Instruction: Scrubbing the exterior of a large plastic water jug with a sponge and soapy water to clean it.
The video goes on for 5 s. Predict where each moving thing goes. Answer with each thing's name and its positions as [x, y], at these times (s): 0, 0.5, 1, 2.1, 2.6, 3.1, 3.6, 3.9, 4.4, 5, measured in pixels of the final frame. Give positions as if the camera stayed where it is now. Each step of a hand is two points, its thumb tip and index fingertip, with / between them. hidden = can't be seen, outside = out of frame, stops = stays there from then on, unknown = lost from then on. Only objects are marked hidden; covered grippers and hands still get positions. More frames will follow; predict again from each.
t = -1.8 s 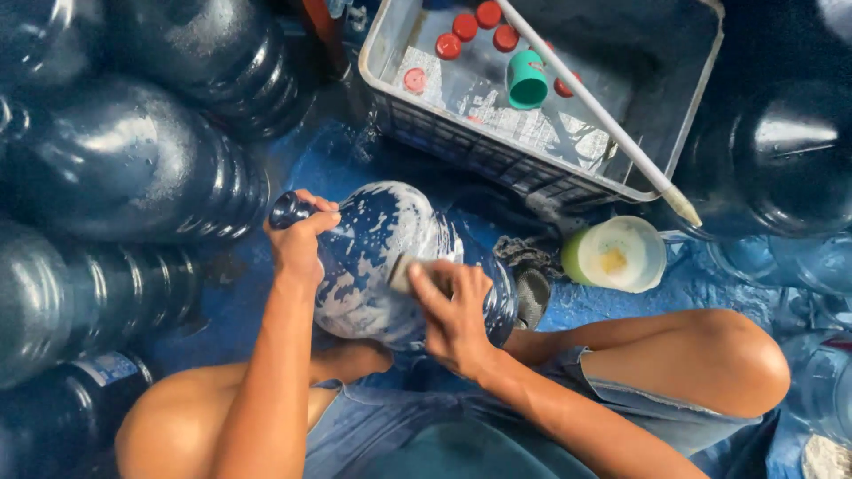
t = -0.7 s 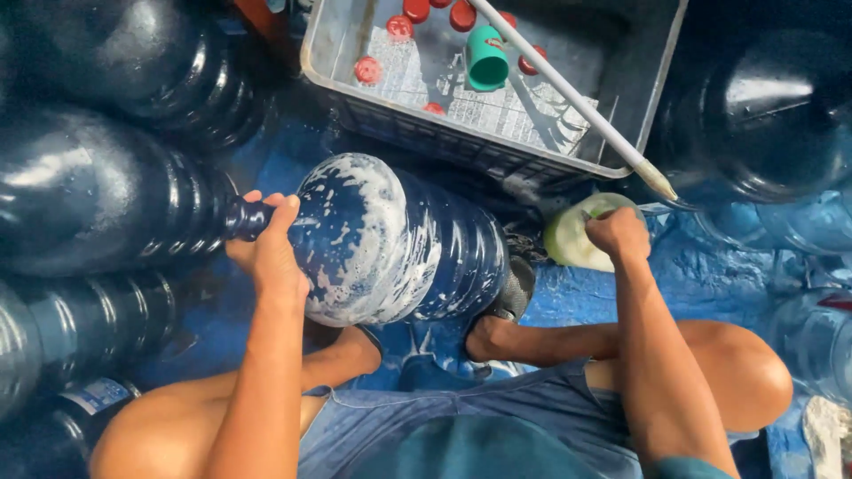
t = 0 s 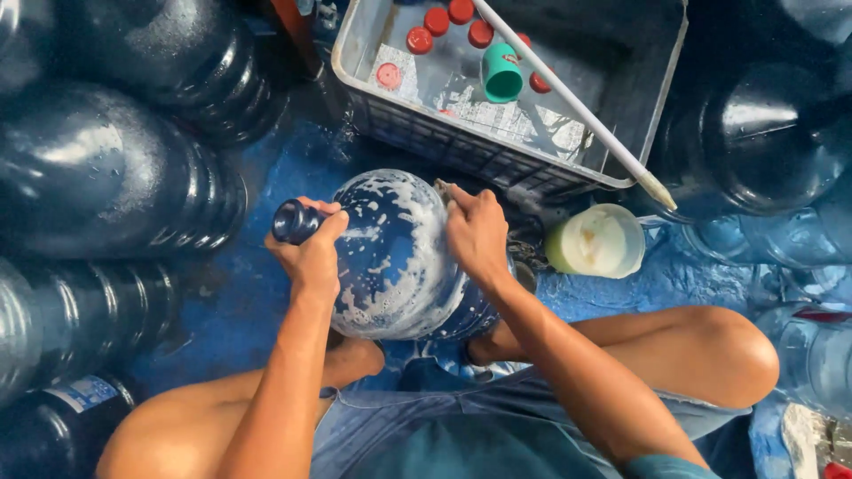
large soapy blue water jug: [399, 258] [395, 254] [400, 254] [393, 263] [387, 275] [387, 273] [385, 271] [390, 265] stops
small gray-brown sponge: [446, 194] [456, 237] [444, 264] [455, 239] [429, 255] [445, 229] [448, 268] [462, 225] [455, 228] [443, 206]
left hand: [347, 206]/[314, 206] [336, 206]/[311, 203] [327, 210]/[301, 207] [329, 208]/[295, 194] [329, 217]/[306, 207] [330, 214]/[308, 204] [330, 219]/[306, 207] [352, 251]/[325, 224] [340, 212]/[313, 210] [333, 209]/[310, 207]
right hand: [454, 207]/[447, 189] [451, 268]/[455, 232] [447, 285]/[443, 261] [457, 268]/[457, 236] [439, 277]/[431, 247] [450, 255]/[447, 221] [437, 294]/[449, 256] [463, 243]/[469, 222] [454, 248]/[463, 221] [451, 228]/[454, 201]

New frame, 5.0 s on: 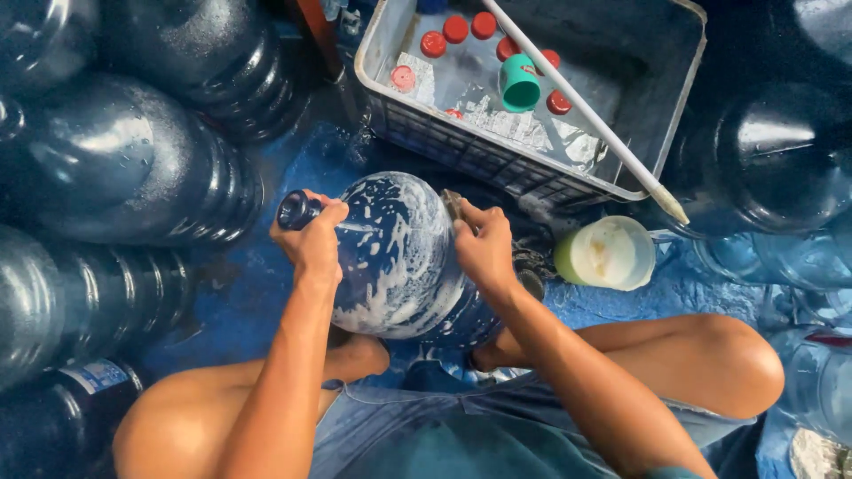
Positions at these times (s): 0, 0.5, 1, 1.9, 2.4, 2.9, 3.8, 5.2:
large soapy blue water jug: [399, 261] [396, 259] [398, 262] [411, 265] [404, 242] [398, 240] [392, 242] [383, 257]
small gray-brown sponge: [451, 206] [446, 232] [445, 262] [510, 232] [614, 244] [624, 245] [462, 256] [454, 254]
left hand: [345, 205]/[323, 202] [334, 206]/[309, 202] [340, 207]/[317, 199] [345, 215]/[323, 202] [344, 212]/[314, 176] [317, 191]/[285, 189] [310, 192]/[271, 198] [313, 205]/[287, 199]
right hand: [459, 227]/[462, 201] [454, 263]/[447, 228] [458, 285]/[443, 257] [529, 259]/[512, 223] [610, 257]/[616, 244] [622, 255]/[629, 247] [460, 278]/[469, 247] [463, 280]/[457, 252]

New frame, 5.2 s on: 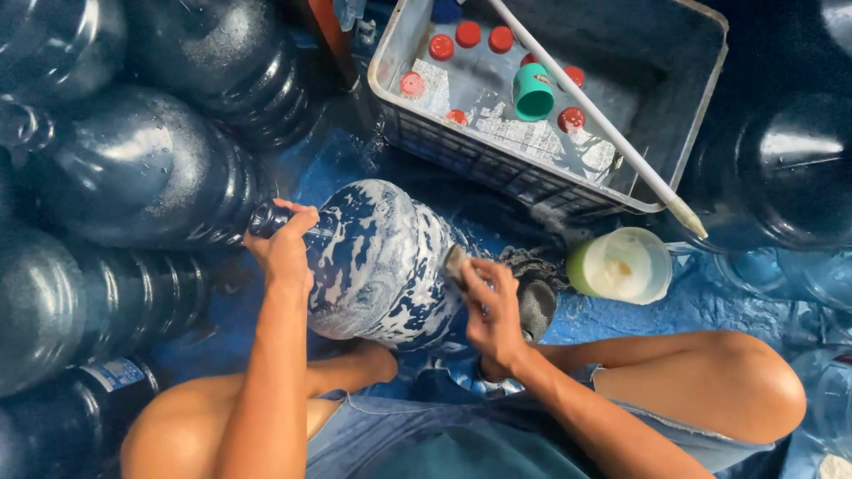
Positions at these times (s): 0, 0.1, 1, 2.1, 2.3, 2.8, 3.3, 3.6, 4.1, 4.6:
large soapy blue water jug: [386, 266] [388, 266] [391, 278] [390, 276] [387, 276] [390, 271] [386, 271] [387, 268] [400, 258] [400, 256]
small gray-brown sponge: [457, 265] [430, 295] [455, 249] [394, 293] [434, 243] [389, 325] [439, 305] [442, 291] [463, 289] [463, 213]
left hand: [318, 214]/[293, 207] [315, 215]/[290, 209] [328, 211]/[298, 206] [328, 212]/[298, 207] [331, 211]/[298, 207] [311, 215]/[299, 212] [315, 211]/[270, 209] [303, 209]/[260, 221] [312, 209]/[282, 207] [331, 232]/[297, 217]
right hand: [465, 290]/[459, 263] [451, 313]/[431, 294] [466, 276]/[455, 246] [413, 317]/[393, 284] [443, 270]/[436, 241] [425, 335]/[390, 324] [458, 322]/[437, 302] [456, 313]/[443, 289] [448, 318]/[467, 290] [465, 228]/[472, 215]

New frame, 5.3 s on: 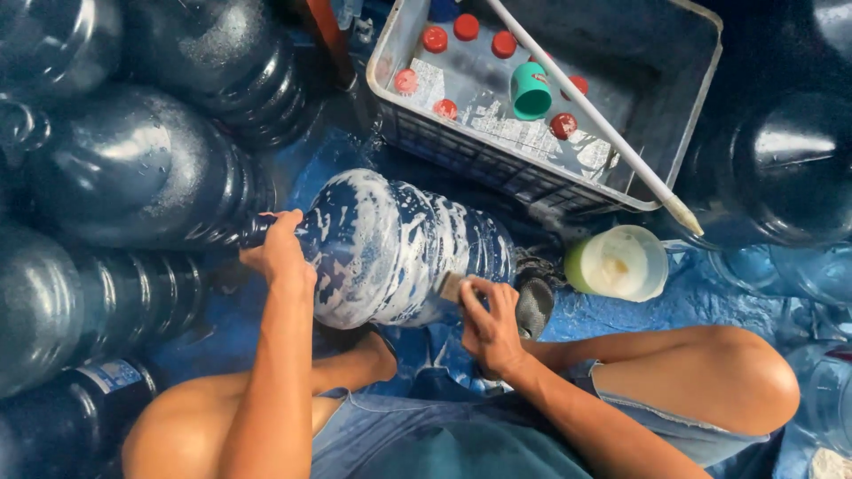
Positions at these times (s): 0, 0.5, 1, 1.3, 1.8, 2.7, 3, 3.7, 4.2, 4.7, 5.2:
large soapy blue water jug: [393, 253] [395, 265] [396, 259] [399, 262] [406, 278] [403, 278] [405, 277] [393, 257] stops
small gray-brown sponge: [454, 287] [462, 227] [438, 279] [460, 226] [447, 207] [462, 229] [465, 236] [466, 261] [451, 238] [414, 297] [433, 305]
left hand: [295, 208]/[266, 214] [323, 209]/[285, 206] [319, 208]/[280, 204] [330, 212]/[301, 208] [353, 226]/[329, 213] [339, 227]/[316, 219] [335, 220]/[316, 212] [324, 227]/[298, 205] [317, 200]/[276, 202] [315, 206]/[282, 206] [305, 209]/[268, 218]
right hand: [460, 302]/[456, 283] [471, 251]/[464, 229] [442, 305]/[440, 279] [456, 246]/[464, 223] [455, 217]/[454, 208] [465, 242]/[465, 232] [466, 253]/[467, 235] [483, 280]/[468, 252] [465, 273]/[454, 237] [443, 325]/[414, 295] [461, 320]/[433, 303]

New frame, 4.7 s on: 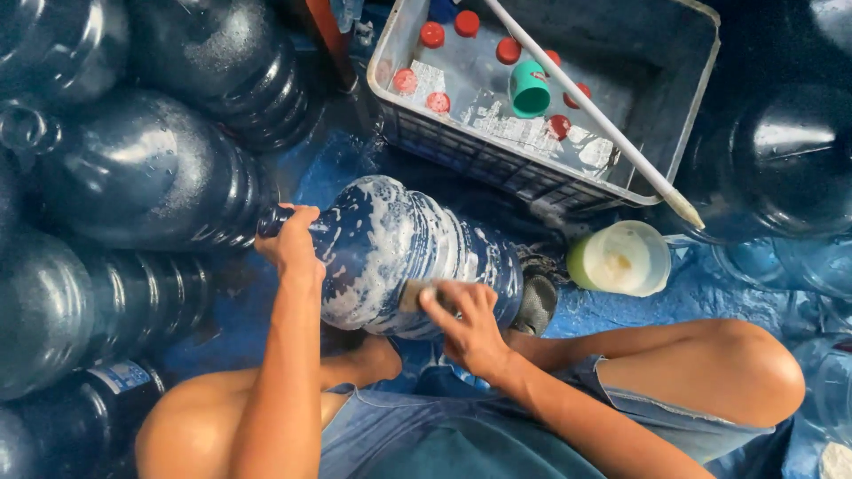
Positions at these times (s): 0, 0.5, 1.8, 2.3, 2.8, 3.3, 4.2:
small gray-brown sponge: [417, 295] [435, 304] [481, 249] [434, 275] [470, 253] [477, 257] [455, 225]
left hand: [318, 206]/[286, 207] [307, 210]/[271, 219] [317, 194]/[267, 210] [322, 206]/[294, 200] [330, 213]/[305, 205] [320, 210]/[292, 205] [339, 210]/[304, 208]
right hand: [446, 323]/[416, 293] [463, 319]/[435, 301] [491, 279]/[486, 245] [457, 300]/[435, 270] [487, 282]/[477, 245] [477, 288]/[478, 253] [443, 253]/[456, 227]

